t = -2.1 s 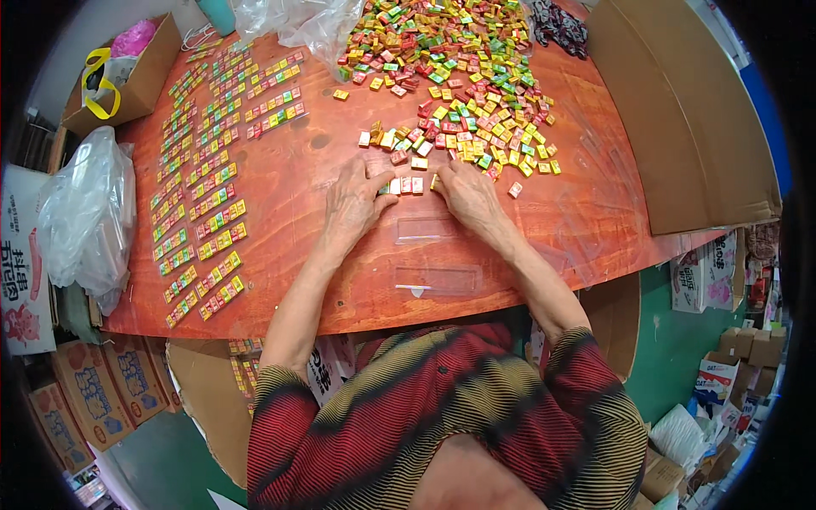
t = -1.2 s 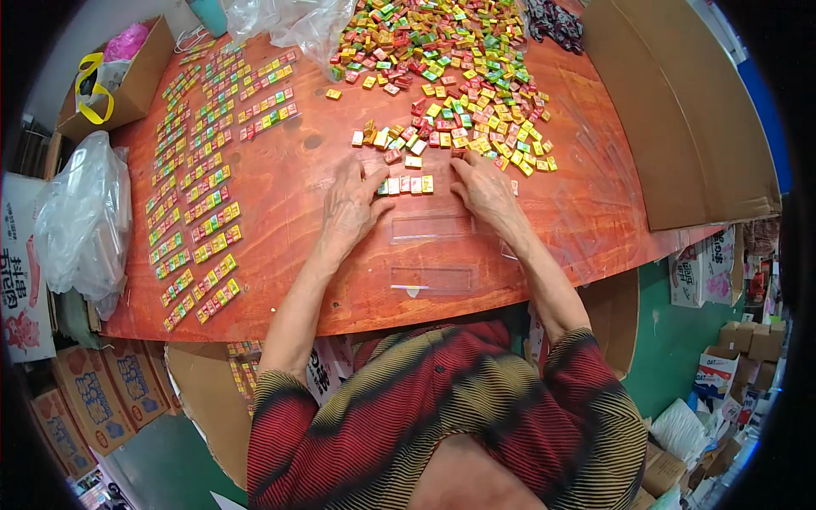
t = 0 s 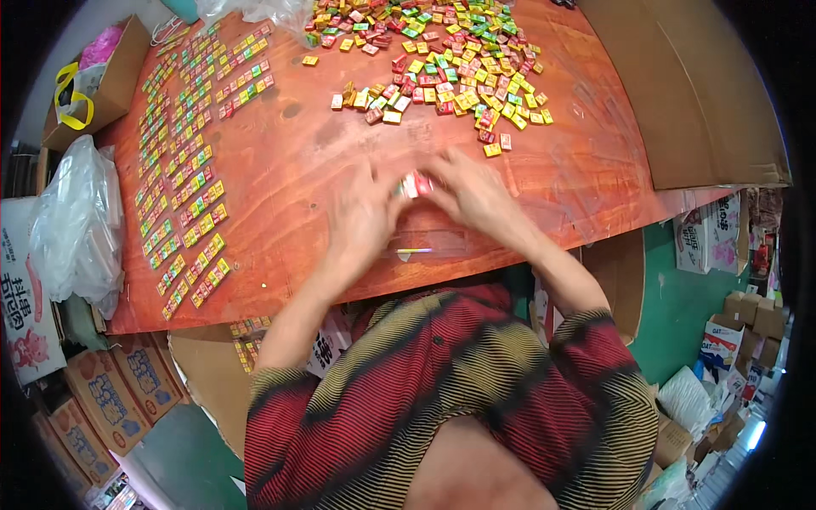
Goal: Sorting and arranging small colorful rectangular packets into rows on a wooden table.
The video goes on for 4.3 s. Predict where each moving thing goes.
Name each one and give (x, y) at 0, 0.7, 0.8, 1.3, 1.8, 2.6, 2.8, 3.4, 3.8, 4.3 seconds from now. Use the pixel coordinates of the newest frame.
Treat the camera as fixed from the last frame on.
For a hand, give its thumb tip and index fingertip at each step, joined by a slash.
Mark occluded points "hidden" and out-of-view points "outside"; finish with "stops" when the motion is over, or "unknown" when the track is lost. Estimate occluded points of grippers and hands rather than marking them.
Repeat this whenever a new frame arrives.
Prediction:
row of colorful packets: (414, 185) (426, 239) (424, 241) (420, 254) stops
row of colorful packets: hidden hidden hidden hidden (365, 141) (380, 149) (381, 149) (361, 154) (384, 148) (395, 145)
clear plastic tray: (430, 242) (430, 242) (424, 243) (420, 255) stops
left hand: (411, 202)/(412, 172) (424, 278)/(416, 227) (425, 285)/(413, 231) (363, 133)/(360, 111) (364, 155)/(358, 129) (381, 161)/(372, 149) (383, 162)/(375, 143) (374, 170)/(362, 146) (380, 161)/(371, 138) (403, 164)/(394, 134)
right hand: (429, 194)/(427, 170) (441, 281)/(440, 231) (439, 291)/(439, 232) (380, 134)/(377, 117) (421, 128)/(416, 122) (402, 146)/(401, 142) (405, 142)/(400, 136) (374, 144)/(379, 131) (405, 110)/(406, 102) (442, 131)/(440, 117)

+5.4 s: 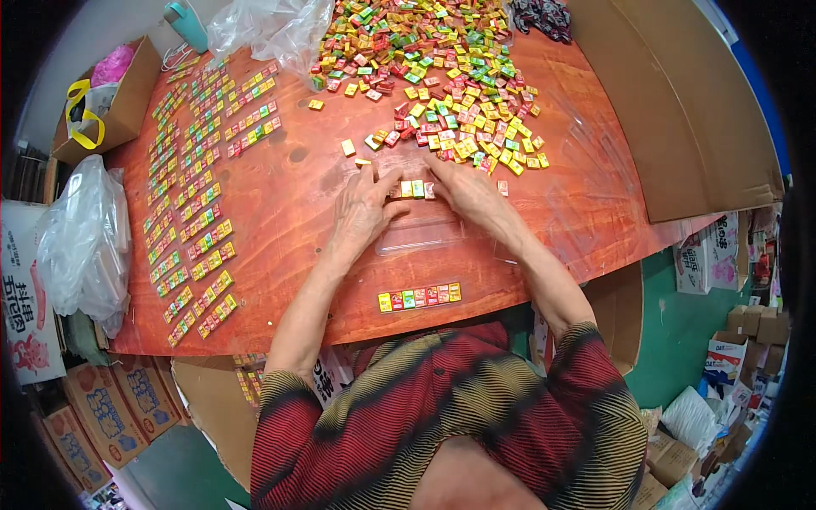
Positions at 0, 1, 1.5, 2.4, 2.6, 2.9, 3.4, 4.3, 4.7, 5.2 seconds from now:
row of colorful packets: (420, 297) (420, 297) (420, 297) (420, 297) (419, 291) (399, 291) (262, 176) (256, 179) stops
row of colorful packets: (412, 190) (416, 190) (424, 228) (426, 233) (414, 248) (381, 256) (253, 160) (246, 167) stops
clear plastic tray: (420, 298) (420, 298) (420, 298) (420, 298) (419, 293) (399, 292) (262, 176) (256, 180) (256, 180) hidden
clear plastic tray: (421, 236) (421, 236) (421, 236) (425, 236) (414, 248) (381, 257) (252, 160) (246, 168) (246, 168) hidden
clear plastic tray: hidden hidden hidden hidden hidden hidden hidden (455, 260) (420, 266) (420, 266)
clear plastic tray: hidden hidden hidden hidden hidden hidden hidden (524, 249) (527, 240) (531, 228)
left hand: (405, 208)/(402, 178) (405, 204)/(410, 180) (411, 251)/(409, 219) (422, 272)/(412, 219) (429, 300)/(414, 244) (413, 307)/(393, 255) (271, 187)/(253, 165) (433, 280)/(436, 263) (414, 196)/(404, 159) (385, 224)/(391, 195)
right hand: (439, 188)/(434, 171) (431, 201)/(430, 185) (455, 242)/(447, 219) (439, 283)/(443, 223) (430, 301)/(434, 241) (417, 296)/(418, 243) (467, 269)/(468, 239) (509, 253)/(509, 240) (478, 182)/(477, 155) (444, 197)/(434, 187)

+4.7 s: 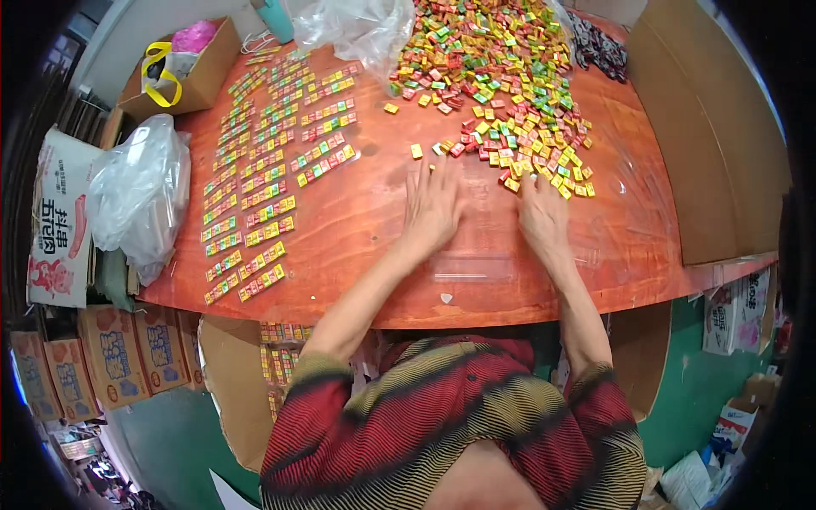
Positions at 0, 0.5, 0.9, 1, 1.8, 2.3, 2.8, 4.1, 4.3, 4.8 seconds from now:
row of colorful packets: hidden hidden (421, 200) (423, 199) (413, 208) (394, 215) (420, 209) (468, 222) (466, 223) (453, 219)
left hand: (469, 206)/(465, 170) (438, 227)/(448, 201) (416, 211)/(417, 189) (417, 209)/(418, 192) (408, 221)/(409, 197) (400, 230)/(398, 200) (424, 228)/(423, 196) (465, 237)/(466, 218) (463, 236)/(461, 218) (449, 233)/(448, 215)
right hand: (528, 202)/(531, 177) (496, 210)/(489, 201) (442, 208)/(442, 196) (440, 203)/(441, 196) (445, 206)/(444, 197) (409, 216)/(411, 208) (449, 223)/(456, 212) (496, 213)/(486, 196) (504, 224)/(502, 212) (475, 228)/(477, 209)

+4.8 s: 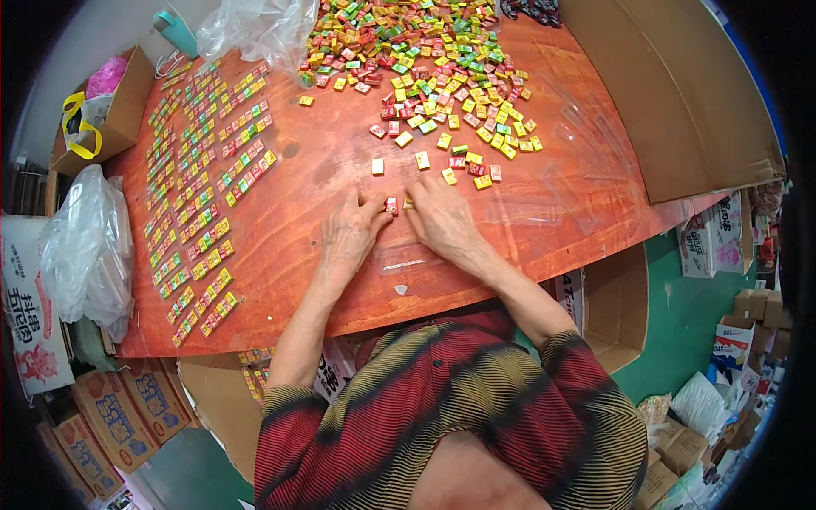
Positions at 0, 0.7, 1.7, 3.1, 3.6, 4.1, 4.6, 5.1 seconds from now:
left hand: (392, 219)/(387, 200) (390, 221)/(386, 188) (381, 236)/(378, 198) (402, 231)/(400, 201) (391, 223)/(388, 199) (396, 229)/(390, 195) (370, 221)/(365, 193) (398, 223)/(395, 200)
right hand: (419, 208)/(417, 188) (435, 170)/(435, 158) (429, 223)/(423, 194) (424, 223)/(421, 195) stops

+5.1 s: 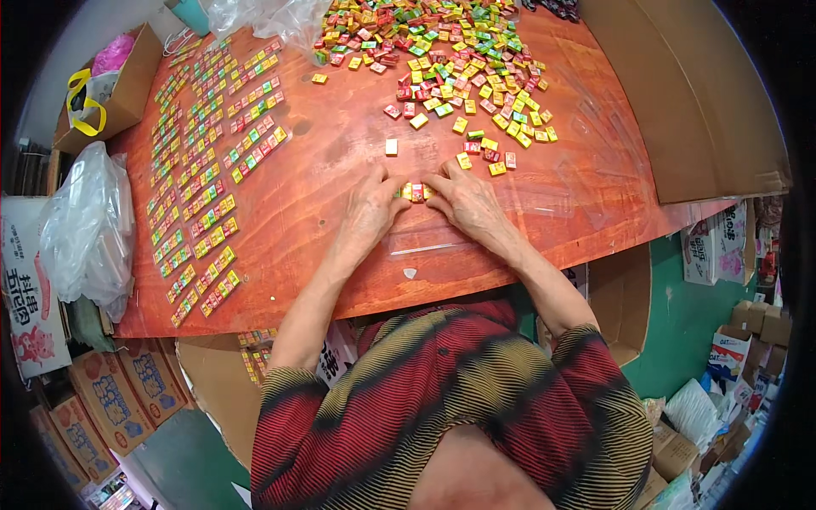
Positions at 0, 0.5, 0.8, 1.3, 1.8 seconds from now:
row of colorful packets: (414, 193) (431, 240) (431, 240) (394, 243) (320, 219)
clear plastic tray: (427, 240) (432, 245) (431, 241) (392, 244) (319, 221)
clear plastic tray: (539, 203) (539, 203) (539, 203) (540, 208) (442, 234)
left hand: (408, 207)/(407, 183) (423, 267)/(414, 229) (433, 281)/(421, 229) (411, 278)/(396, 231) (347, 238)/(333, 206)
right hand: (434, 205)/(429, 181) (464, 254)/(458, 226) (441, 286)/(446, 232) (493, 225)/(495, 200) (456, 235)/(454, 215)

